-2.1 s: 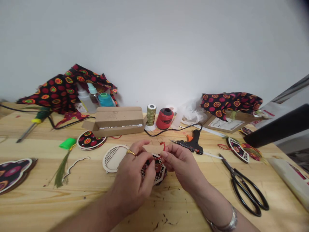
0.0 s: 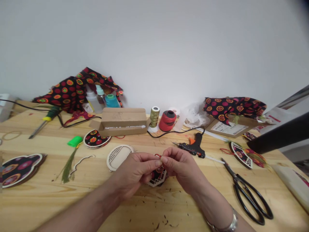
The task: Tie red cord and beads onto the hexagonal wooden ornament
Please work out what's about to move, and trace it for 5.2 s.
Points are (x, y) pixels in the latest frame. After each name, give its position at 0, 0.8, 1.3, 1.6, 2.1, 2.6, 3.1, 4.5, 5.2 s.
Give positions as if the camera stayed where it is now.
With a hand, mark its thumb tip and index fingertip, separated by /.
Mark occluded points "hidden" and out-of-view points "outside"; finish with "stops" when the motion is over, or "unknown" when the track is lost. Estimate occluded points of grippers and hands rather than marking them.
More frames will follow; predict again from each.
red cord with beads: (159, 158) (158, 156) (157, 155) (157, 155) (156, 154) (160, 155) (162, 155) (165, 154) (167, 153)
left hand: (163, 161)/(165, 166) (158, 154)/(157, 160) (159, 153)/(160, 154) (159, 153)/(160, 156) (156, 152)/(157, 155) (160, 155)/(161, 160) (162, 157)/(163, 162) (162, 158)/(162, 169) (163, 158)/(165, 166)
right hand: (162, 158)/(164, 159) (161, 155)/(161, 162) (161, 161)/(158, 163) (157, 169)/(152, 167) (155, 179)/(154, 180) (163, 152)/(156, 163) (156, 164)/(156, 155) (164, 157)/(165, 161) (168, 154)/(169, 161)

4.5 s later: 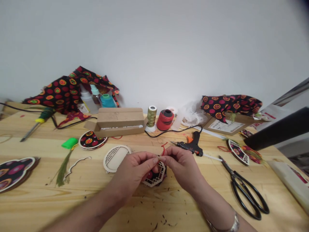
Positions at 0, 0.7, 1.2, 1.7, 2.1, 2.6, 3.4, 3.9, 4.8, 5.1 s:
red cord with beads: (162, 154) (164, 153) (165, 152) (165, 152) (163, 153) (161, 154) (161, 155) (161, 159) stops
left hand: (160, 158)/(159, 169) (160, 158)/(162, 165) (158, 166)/(164, 165) (150, 161)/(154, 161) (156, 163)/(161, 148) (158, 158)/(161, 153) (160, 160)/(161, 161) (161, 163)/(162, 166) (161, 167)/(162, 170) (162, 167)/(163, 170)
right hand: (161, 157)/(162, 161) (165, 154)/(167, 161) (163, 155)/(164, 159) (164, 156)/(164, 160) (163, 157)/(162, 162) (161, 158)/(160, 164) (160, 159)/(161, 163) (160, 162)/(162, 164) (163, 165)/(161, 170) (162, 165)/(162, 168)

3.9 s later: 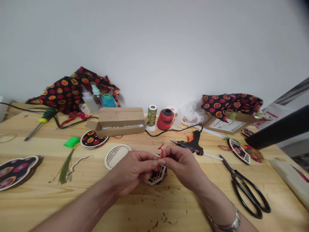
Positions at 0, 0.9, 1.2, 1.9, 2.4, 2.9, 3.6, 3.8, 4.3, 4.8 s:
red cord with beads: (161, 157) (162, 160) (162, 159) (163, 158) (162, 158) (158, 155) (154, 155) (155, 153) (158, 155) (161, 156)
left hand: (161, 162)/(162, 165) (161, 165)/(162, 168) (162, 166)/(163, 168) (162, 165)/(162, 167) (161, 165)/(160, 168) (158, 158)/(160, 160) (154, 153)/(156, 155) (154, 154)/(155, 156) (158, 158)/(159, 162) (160, 160)/(160, 167)
right hand: (160, 161)/(162, 162) (163, 164)/(161, 168) (162, 164)/(162, 166) (161, 162)/(162, 164) (159, 163)/(162, 163) (162, 155)/(159, 162) (155, 173)/(153, 175) (156, 176)/(154, 178) (159, 153)/(155, 157) (161, 152)/(162, 156)

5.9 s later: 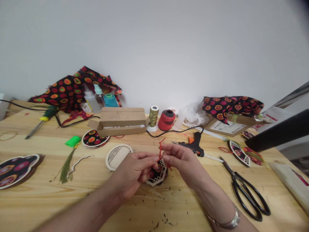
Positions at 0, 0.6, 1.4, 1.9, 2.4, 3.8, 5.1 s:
red cord with beads: (160, 156) (160, 154) (164, 153) (164, 151) (166, 153) (162, 153) (156, 152)
left hand: (160, 158)/(160, 162) (160, 159)/(160, 166) (161, 159)/(164, 161) (162, 161)/(163, 163) (161, 164)/(168, 168) (159, 161)/(164, 162) (158, 155)/(159, 158)
right hand: (163, 156)/(160, 149) (157, 159)/(158, 158) (164, 153)/(164, 156) (165, 153)/(164, 157) (164, 151)/(166, 156) (160, 156)/(163, 158) (162, 155)/(163, 161)

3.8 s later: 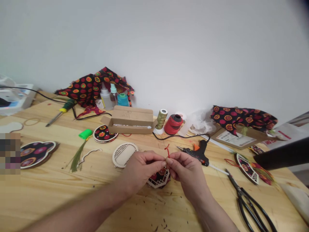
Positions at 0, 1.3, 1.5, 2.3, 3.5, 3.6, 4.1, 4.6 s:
red cord with beads: (168, 156) (163, 154) (163, 154) (166, 157) (175, 159) (175, 157) (165, 157) (168, 155)
left hand: (166, 163)/(170, 165) (164, 157)/(165, 160) (164, 155)/(164, 158) (164, 157)/(163, 166) (168, 166)/(166, 172) (168, 164)/(164, 172) (163, 157)/(162, 165) (166, 159)/(164, 169)
right hand: (167, 158)/(168, 161) (169, 158)/(169, 164) (167, 163)/(164, 167) (171, 152)/(168, 165) (184, 144)/(186, 153) (186, 142)/(186, 152) (170, 154)/(165, 167) (164, 159)/(164, 159)

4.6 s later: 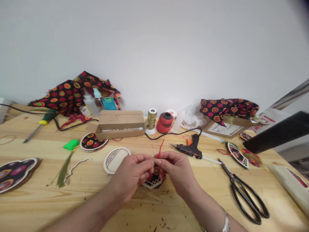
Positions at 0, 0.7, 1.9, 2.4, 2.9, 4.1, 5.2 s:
left hand: (157, 160)/(155, 170) (158, 161)/(159, 170) (160, 162)/(159, 171) (159, 161)/(157, 168) (161, 166)/(160, 168) (158, 169)/(165, 169) (158, 164)/(163, 162)
right hand: (154, 160)/(155, 160) (159, 156)/(160, 162) (160, 157)/(162, 162) (161, 157)/(163, 163) (162, 156)/(164, 162) (162, 156)/(164, 161) (160, 159)/(161, 164)

